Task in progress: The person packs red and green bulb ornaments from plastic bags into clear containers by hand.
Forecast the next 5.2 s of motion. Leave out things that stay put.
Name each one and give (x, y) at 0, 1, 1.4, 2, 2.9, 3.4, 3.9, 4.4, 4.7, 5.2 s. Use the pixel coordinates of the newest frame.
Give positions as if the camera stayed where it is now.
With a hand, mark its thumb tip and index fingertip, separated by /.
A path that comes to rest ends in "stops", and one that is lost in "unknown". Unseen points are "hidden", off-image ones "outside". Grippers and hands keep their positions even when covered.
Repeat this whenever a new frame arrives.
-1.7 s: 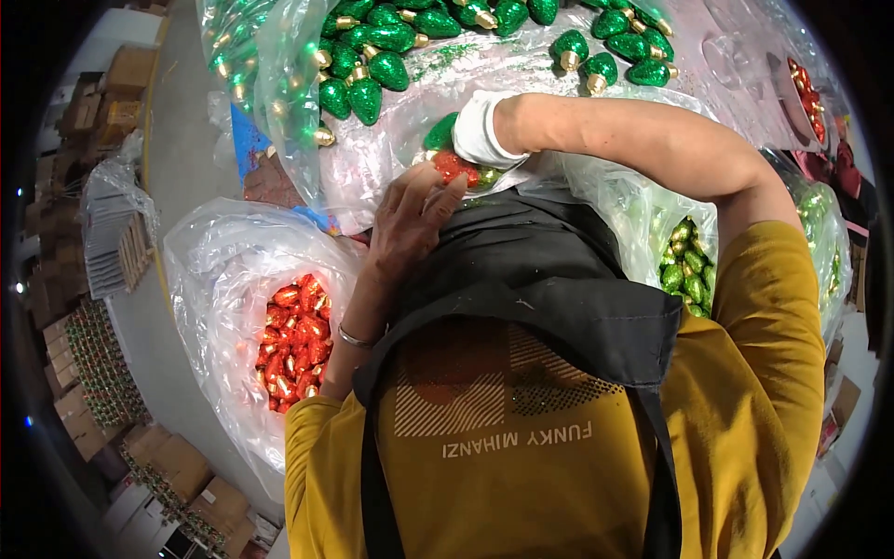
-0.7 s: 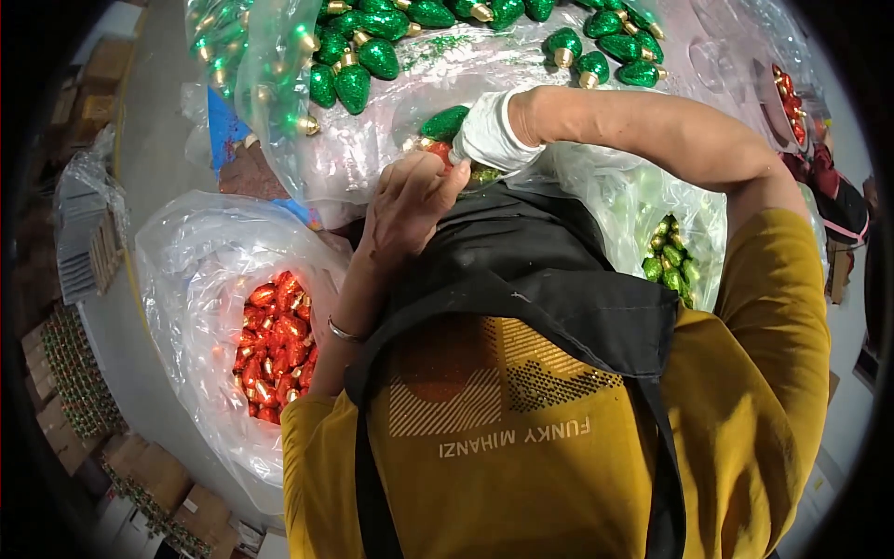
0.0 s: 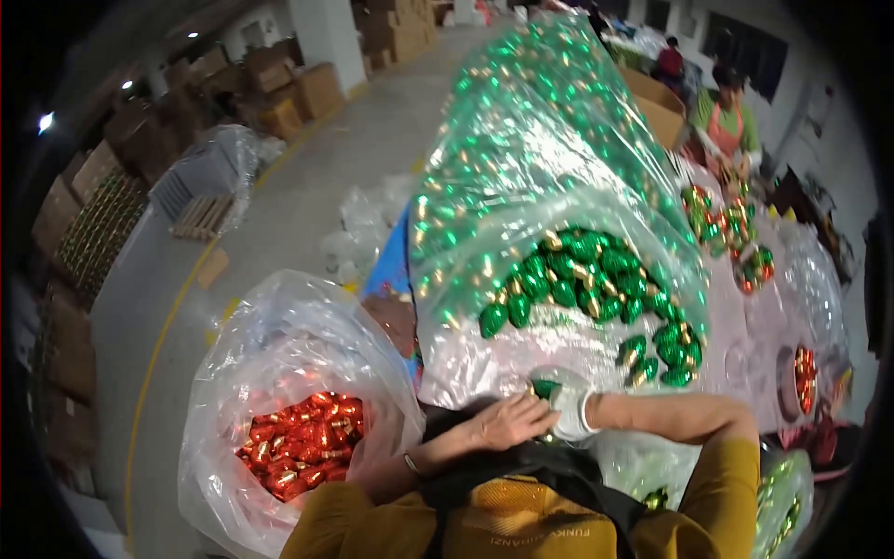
clear plastic container: (552, 398) (554, 394) (547, 390) (530, 398) stops
red bulb ornament: hidden hidden hidden hidden hidden (321, 430) (400, 368) (557, 388) (545, 380) (533, 414)
dark green bulb ornament: (633, 349) (633, 349) (633, 349) (633, 349) (633, 349) (623, 324) (613, 348) (581, 346) (577, 352) (560, 354)
lime green bulb ornament: hidden hidden hidden hidden hidden hidden (623, 399) (608, 390) (600, 397) (592, 405)
left hand: (535, 425)/(559, 410) (529, 404)/(548, 392) (530, 406)/(551, 400) (507, 388)/(516, 375) (426, 400)/(436, 390) (336, 442)/(320, 429) (412, 391)/(406, 360) (542, 395)/(562, 369) (537, 390)/(547, 364) (523, 413)/(536, 402)
right hand: (544, 425)/(542, 423) (569, 387)/(578, 383) (563, 386)/(565, 379) (721, 446)/(722, 447) (673, 495)/(670, 492) (625, 334)/(626, 320) (612, 353)/(613, 336) (582, 359)/(587, 326) (575, 366)/(584, 336) (561, 367)/(571, 334)

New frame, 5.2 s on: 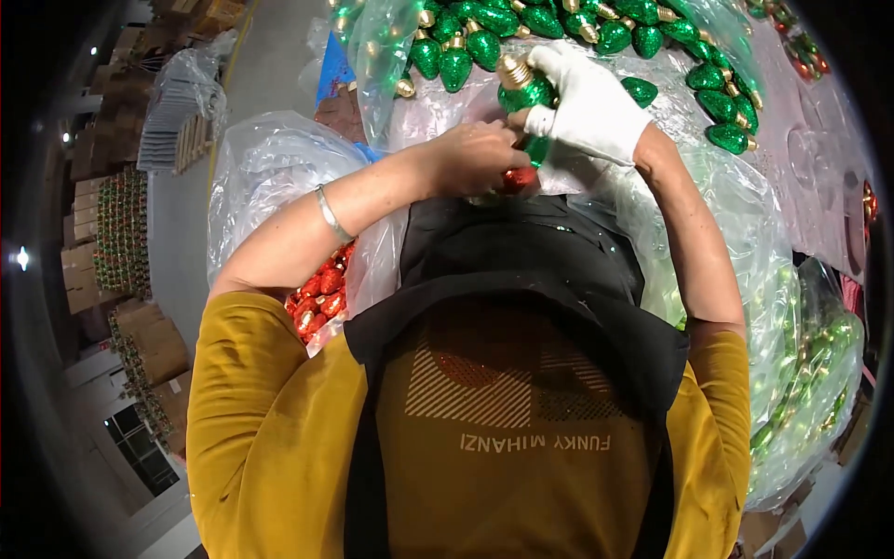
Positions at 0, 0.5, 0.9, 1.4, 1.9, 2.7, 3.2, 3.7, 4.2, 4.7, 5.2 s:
clear plastic container: (510, 179) (510, 174) (501, 178) (494, 168) (498, 159) (498, 148) (495, 149) (497, 159) (471, 153) (480, 156) (480, 156)
red bulb ornament: (518, 177) (512, 193) (509, 196) (490, 187) (494, 179) (501, 165) (501, 158) (503, 173) (481, 172) (461, 172) (475, 170)
dark green bulb ornament: (525, 89) (490, 112) (496, 143) (453, 141) (469, 137) (465, 127) (457, 125) (450, 123) (443, 121) (441, 128) (439, 135)
lime green bulb ornament: (591, 159) (583, 172) (578, 182) (568, 156) (525, 168) (490, 116) (502, 117) (516, 120) (475, 116) (484, 122) (487, 126)
left hand: (502, 179)/(520, 162) (507, 213)/(507, 186) (482, 220)/(500, 196) (495, 214)/(500, 182) (496, 203)/(504, 184) (502, 187)/(509, 169) (492, 170)/(500, 144) (476, 177)/(491, 158) (461, 179)/(465, 172) (462, 176)/(461, 164) (470, 186)/(488, 173)
right hand: (526, 105)/(532, 59) (508, 117)/(504, 102) (494, 107)/(515, 113) (467, 139)/(482, 136) (490, 133)/(488, 124) (520, 123)/(519, 116) (517, 135)/(511, 124) (712, 261)/(715, 261) (510, 168)/(492, 143) (516, 165)/(516, 147) (516, 162)/(521, 147)

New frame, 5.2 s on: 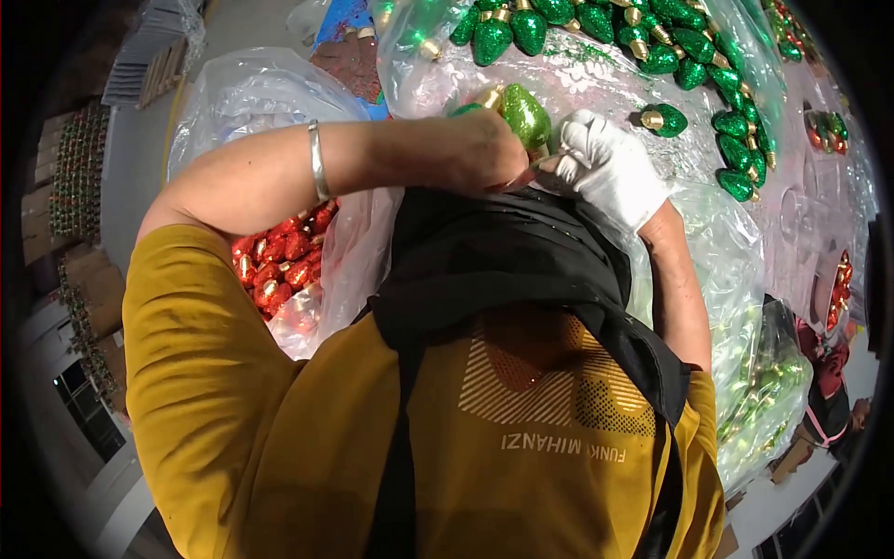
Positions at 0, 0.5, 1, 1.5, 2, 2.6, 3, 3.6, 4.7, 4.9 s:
clear plastic container: (514, 147) (523, 135) (520, 139) (539, 136) (499, 120) (526, 119) stops
red bulb ornament: (511, 163) (523, 163) (517, 163) (525, 154) (509, 137) (531, 139) stops
dark green bulb ornament: (468, 110) hidden hidden hidden hidden (497, 108) stops
lime green bulb ornament: (524, 115) (535, 101) (528, 104) (526, 84) (515, 91) (555, 99) stops
clear bag of lime green bulbs: (705, 279) (705, 279) (705, 279) (705, 279) (705, 279) (688, 398) (722, 417) (711, 431) (726, 425) (705, 397)
left hand: (488, 174)/(509, 164) (483, 162)/(503, 149) (492, 164)/(504, 149) (489, 142)/(526, 127) (493, 146)/(511, 131) (418, 88)/(431, 65) (550, 170)/(573, 147) (668, 271)/(675, 258) (782, 351)/(790, 334) (761, 273)/(768, 245)
right hand: (556, 166)/(564, 152) (559, 151)/(573, 141) (556, 146)/(564, 136) (573, 150)/(571, 129) (633, 341)/(642, 342) (658, 419)/(653, 422) (665, 399)/(651, 410) (706, 375)/(709, 372) (707, 338)/(708, 333) (683, 326)/(675, 323)

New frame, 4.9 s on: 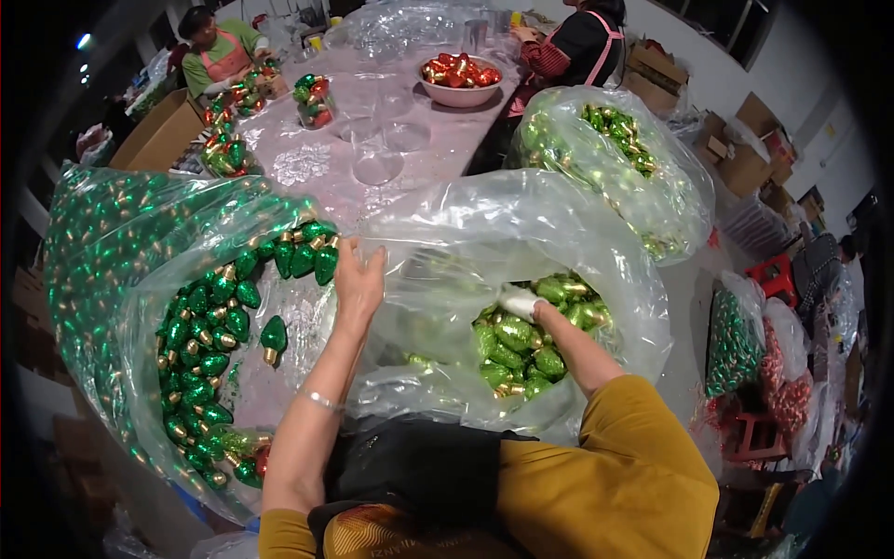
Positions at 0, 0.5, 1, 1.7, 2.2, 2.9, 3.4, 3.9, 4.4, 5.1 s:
clear bag of lime green bulbs: (510, 307) (515, 322) (504, 340) (460, 317) stops
red bulb ornament: hidden hidden hidden hidden hidden outside (235, 444) (228, 438) (219, 437) (221, 427)
dark green bulb ornament: (274, 337) (274, 337) (274, 337) (274, 337) (274, 337) (291, 344) (292, 345) (198, 387) (223, 453) (235, 431)
lime green bulb ornament: hidden hidden hidden hidden hidden (338, 332) (336, 330) (249, 389) (259, 424) (224, 429)
left hand: (378, 252)/(357, 240) (457, 348)/(464, 309) (439, 401)/(456, 353) (421, 421)/(425, 402) outside outside (236, 448)/(214, 431) (231, 445)/(220, 430) (225, 441)/(215, 433) (225, 436)/(210, 411)
right hand: (492, 292)/(498, 293) (550, 238)/(557, 212) (525, 407)/(537, 400) (498, 348)/(501, 329) (311, 324)/(289, 315) (307, 350)/(292, 332) (305, 351)/(296, 332) (205, 379)/(205, 367) (231, 451)/(216, 427) (229, 419)/(231, 398)

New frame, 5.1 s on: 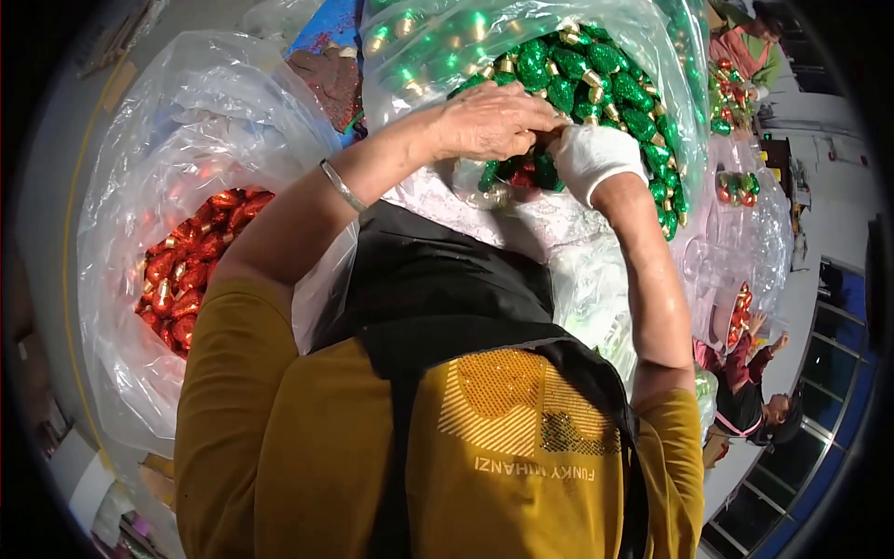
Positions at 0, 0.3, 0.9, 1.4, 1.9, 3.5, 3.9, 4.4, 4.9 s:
clear plastic container: (503, 170) (503, 170) (503, 170) (529, 170) (509, 186) (742, 191) stops
dark green bulb ornament: (546, 168) (548, 161) (567, 168) (584, 173) (584, 173) hidden hidden hidden hidden
lime green bulb ornament: (581, 179) (582, 157) (556, 166) (531, 185) hidden hidden hidden hidden hidden
clear plastic container: hidden hidden hidden hidden (742, 286) (689, 260) (691, 266) (527, 182) (512, 172)
red bulb ornament: hidden hidden hidden hidden hidden hidden (227, 276) (292, 180) (372, 144)
left hand: (527, 140)/(558, 122) (523, 139)/(534, 131) (532, 136)/(554, 119) (537, 151)/(565, 127) (512, 181)/(537, 155) (204, 254)/(203, 242) (249, 289)/(232, 270) (315, 184)/(315, 157) (472, 101)/(469, 67)
right hand: (546, 147)/(563, 148) (579, 112)/(568, 109) (558, 155)/(573, 141) (543, 188)/(550, 173) (513, 227)/(517, 217) (701, 259)/(705, 263) (712, 263)/(712, 253) (590, 212)/(597, 200) (592, 375)/(590, 378)

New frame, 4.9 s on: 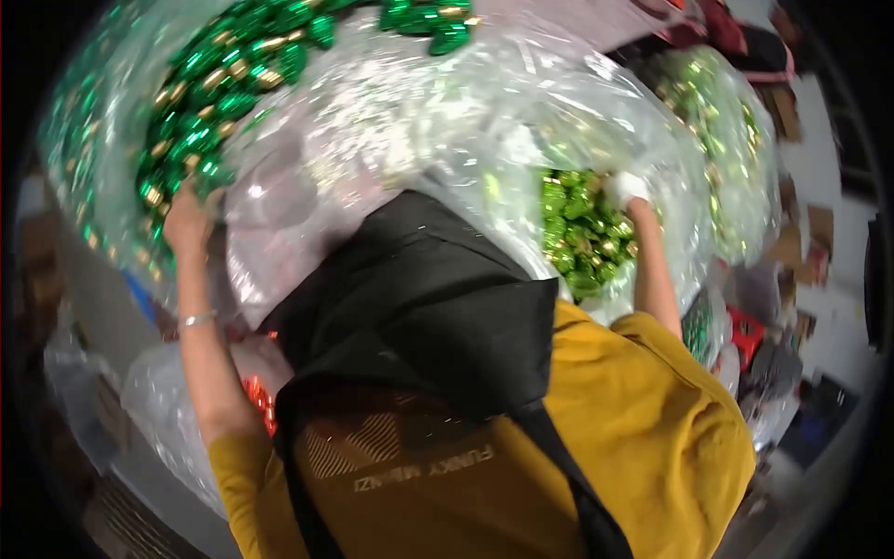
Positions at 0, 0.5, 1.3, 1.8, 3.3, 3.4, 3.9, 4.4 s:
clear plastic container: (275, 189) (275, 189) (275, 189) (275, 189) (294, 202) (294, 203) (311, 209) (313, 204)
red bulb ornament: (202, 341) (198, 275) (205, 250) (212, 229) (266, 202) (266, 198) (284, 205) (296, 183)
dark green bulb ornament: (207, 175) (168, 235) (272, 178) (319, 220) stops
lime green bulb ornament: hidden (582, 185) (375, 122) (260, 233) stops
left hand: (219, 196)/(193, 187) (186, 230)/(159, 229) (269, 203)/(248, 159) (204, 258)/(187, 240) (243, 259)/(245, 243) (244, 255)/(245, 239) (256, 247)/(259, 229) (240, 248)/(251, 224)
right hand: (591, 176)/(597, 176) (575, 195)/(590, 171) (414, 126)/(398, 75) (241, 163)/(224, 150) (295, 191)/(285, 189) (300, 201)/(290, 199) (317, 207)/(323, 201) (303, 191)/(316, 182)

